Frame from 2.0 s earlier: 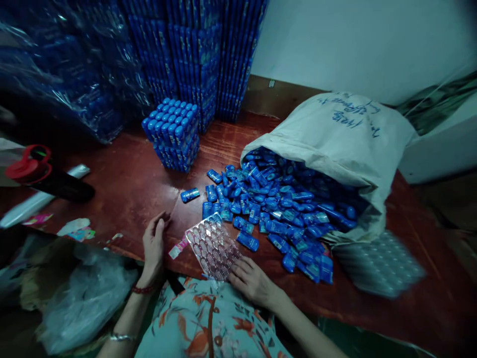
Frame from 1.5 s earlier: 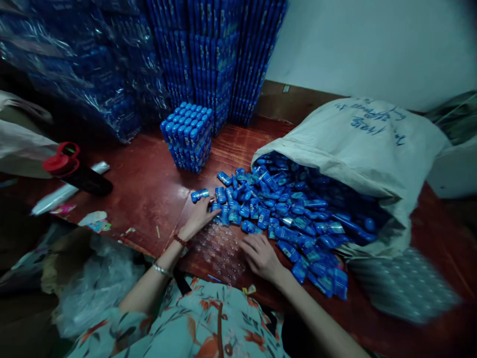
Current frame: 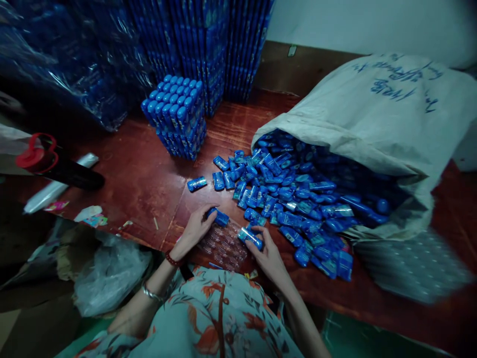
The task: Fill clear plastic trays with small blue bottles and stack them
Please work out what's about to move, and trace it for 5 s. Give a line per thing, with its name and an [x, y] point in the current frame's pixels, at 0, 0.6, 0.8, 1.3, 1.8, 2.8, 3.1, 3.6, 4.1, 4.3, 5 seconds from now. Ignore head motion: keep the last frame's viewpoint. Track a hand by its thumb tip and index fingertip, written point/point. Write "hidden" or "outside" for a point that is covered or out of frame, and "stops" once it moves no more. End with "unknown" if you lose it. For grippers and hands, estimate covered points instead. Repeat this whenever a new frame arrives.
clear plastic tray: [225, 244] [225, 244] [225, 244] [225, 244] [225, 244] [223, 235] [218, 236] [218, 236] [218, 236] [216, 236] [219, 232]
small blue bottle: [250, 237] [251, 237] [248, 235] [243, 239] [239, 232] [228, 217] [224, 217] stops
small blue bottle: [197, 183] [197, 183] [197, 183] [197, 183] [197, 183] [197, 183] [197, 183] [198, 222] [208, 222] stops
small blue bottle: hidden hidden hidden hidden hidden hidden [251, 216] [243, 237] [223, 232] [221, 229] [226, 220]
left hand: [216, 212]/[218, 204] [214, 227]/[216, 211] [212, 224]/[215, 213] [214, 222]/[227, 217] [208, 229]/[222, 223] [214, 217]/[221, 209] [198, 186]/[194, 181] [192, 223]/[194, 216] [205, 228]/[214, 224] [212, 228]/[219, 226] [221, 187]/[219, 175]
right hand: [248, 240]/[251, 229] [252, 245]/[253, 230] [251, 242]/[252, 230] [252, 238]/[249, 228] [240, 236]/[240, 228] [232, 217]/[235, 210] [255, 218]/[256, 210] [245, 239]/[242, 228] [237, 235]/[229, 225] [234, 232]/[228, 222] [266, 229]/[263, 225]

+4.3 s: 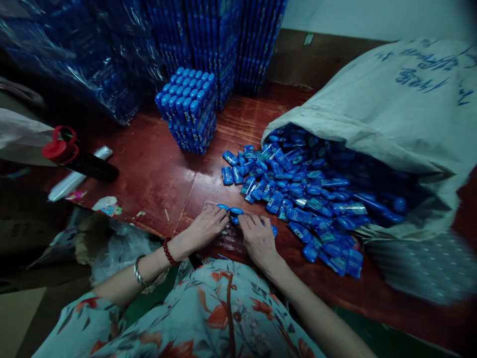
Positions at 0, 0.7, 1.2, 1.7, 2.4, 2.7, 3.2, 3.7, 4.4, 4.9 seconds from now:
clear plastic tray: [227, 229] [229, 225] [229, 225] [229, 225] [229, 224] [234, 223] [234, 223] [234, 223] [235, 222] [237, 219]
small blue bottle: [235, 220] [241, 212] stops
small blue bottle: [227, 176] [228, 174] [207, 181] [214, 222] [225, 217] [232, 214] stops
small blue bottle: [273, 231] [265, 229] [276, 226] [238, 223] [236, 220] [246, 216] stops
small blue bottle: hidden hidden hidden hidden hidden [239, 175] [242, 178] [209, 226] [227, 228] [229, 221]
small blue bottle: hidden hidden hidden hidden hidden [271, 197] [276, 195] [245, 227] [241, 227] [241, 225]
left hand: [221, 221]/[228, 219] [230, 182]/[228, 170] [206, 187]/[211, 179] [208, 228]/[214, 219] [223, 227]/[232, 221] [237, 190]/[238, 191] [245, 185]/[248, 178] [209, 227]/[208, 222] [219, 235]/[230, 227] [218, 227]/[229, 222]
right hand: [244, 225]/[238, 216] [275, 224]/[272, 219] [276, 230]/[276, 226] [246, 230]/[238, 222] [241, 226]/[235, 220] [269, 203]/[268, 193] [270, 196]/[273, 189] [254, 233]/[247, 227] [243, 230]/[237, 224] [241, 228]/[238, 223]

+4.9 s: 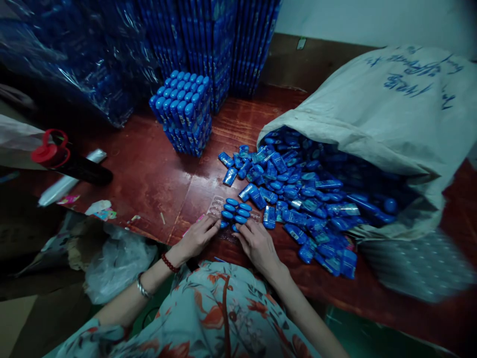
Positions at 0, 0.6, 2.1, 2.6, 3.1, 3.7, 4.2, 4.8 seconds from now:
small blue bottle: hidden hidden [247, 191] [247, 191] [251, 188] [194, 208] [207, 227] [212, 232]
small blue bottle: [269, 216] [269, 216] [269, 216] [269, 216] [268, 212] [260, 241] [248, 239] [239, 243]
left hand: [214, 231]/[224, 225] [223, 228]/[230, 224] [215, 234]/[227, 231] [216, 231]/[224, 227] [251, 191]/[249, 185] [192, 201]/[191, 200] [205, 231]/[203, 224] [209, 233]/[202, 226]
right hand: [236, 231]/[234, 226] [244, 229]/[237, 220] [245, 237]/[236, 233] [245, 238]/[238, 229] [270, 226]/[261, 211] [271, 244]/[273, 235] [257, 248]/[247, 238] [245, 251]/[236, 244]

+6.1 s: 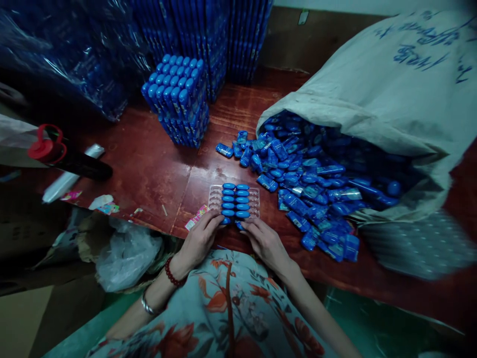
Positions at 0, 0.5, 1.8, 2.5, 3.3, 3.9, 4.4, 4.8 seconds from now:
small blue bottle: [224, 150] [224, 150] [218, 168] [214, 177] [219, 184] stops
small blue bottle: hidden hidden [275, 197] [264, 190] [258, 189] stops
small blue bottle: hidden hidden hidden hidden hidden [251, 151] [196, 178] [216, 191]
small blue bottle: hidden hidden hidden hidden hidden [273, 167] [263, 200] [258, 199]
left hand: [217, 226]/[227, 217] [225, 228]/[231, 228] [217, 171]/[221, 164] [216, 179]/[214, 176] [219, 187]/[221, 183] [247, 162]/[254, 154] [194, 182]/[192, 176] [210, 195]/[218, 189]
right hand: [246, 231]/[238, 227] [242, 228]/[234, 226] [283, 194]/[277, 189] [265, 192]/[262, 187] [259, 185]/[256, 183] [270, 169]/[270, 166] [269, 206]/[265, 199] [262, 201]/[254, 200]

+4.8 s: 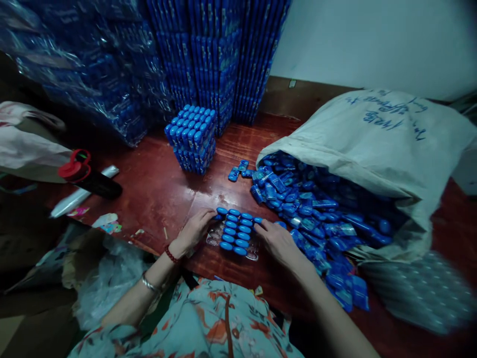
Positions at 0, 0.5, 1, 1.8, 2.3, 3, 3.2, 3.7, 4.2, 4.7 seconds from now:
small blue bottle: [234, 174] [234, 174] [235, 174] [189, 210] [216, 220] stops
small blue bottle: hidden hidden [255, 185] [255, 236] [254, 232] stops
small blue bottle: hidden hidden hidden hidden hidden hidden hidden [256, 187] [195, 220] [213, 225]
small blue bottle: hidden hidden hidden [282, 229] [282, 229] [271, 223] [267, 226] [263, 245] [253, 239] [250, 240]
left hand: [212, 220]/[220, 216] [222, 218]/[227, 218] [240, 178]/[237, 169] [189, 213]/[185, 207] [209, 225]/[219, 219] [238, 204]/[238, 204] [268, 197]/[266, 188] [255, 189]/[258, 188] [193, 220]/[190, 216] [209, 231]/[217, 229]
right hand: [261, 230]/[253, 228] [264, 213]/[260, 204] [256, 196]/[251, 188] [263, 243]/[255, 234] [258, 237]/[249, 228] [271, 226]/[274, 217] [265, 229]/[268, 220] [269, 249]/[268, 242] [262, 245]/[253, 241] [261, 246]/[251, 242]

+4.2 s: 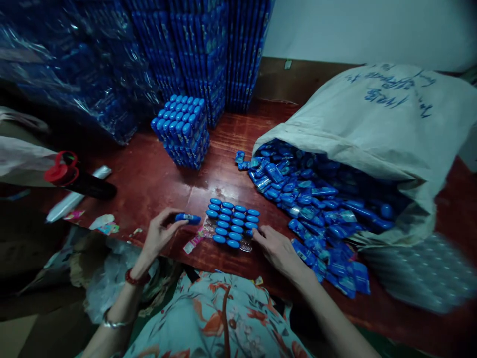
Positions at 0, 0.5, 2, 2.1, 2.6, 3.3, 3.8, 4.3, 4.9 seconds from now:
small blue bottle: [188, 218] [207, 221] stops
small blue bottle: [240, 157] [240, 157] [240, 156] [240, 154] [208, 170] [196, 230] [203, 229] [201, 228] [204, 224]
small blue bottle: hidden hidden [270, 238] [271, 240] [262, 243] [241, 240] [245, 240] stops
left hand: [188, 217]/[184, 213] [205, 227]/[214, 224] [242, 159]/[240, 153] [244, 154]/[240, 150] [211, 168]/[210, 164] [197, 231]/[196, 227] [196, 232]/[203, 231] [193, 232]/[203, 235] [201, 232]/[209, 226]
right hand: [260, 237]/[251, 234] [259, 239]/[249, 235] [269, 243]/[272, 238] [273, 244]/[273, 239] [269, 252]/[264, 242] [250, 243]/[244, 244] [252, 243]/[244, 242] [269, 249]/[267, 233] [299, 256]/[303, 245]

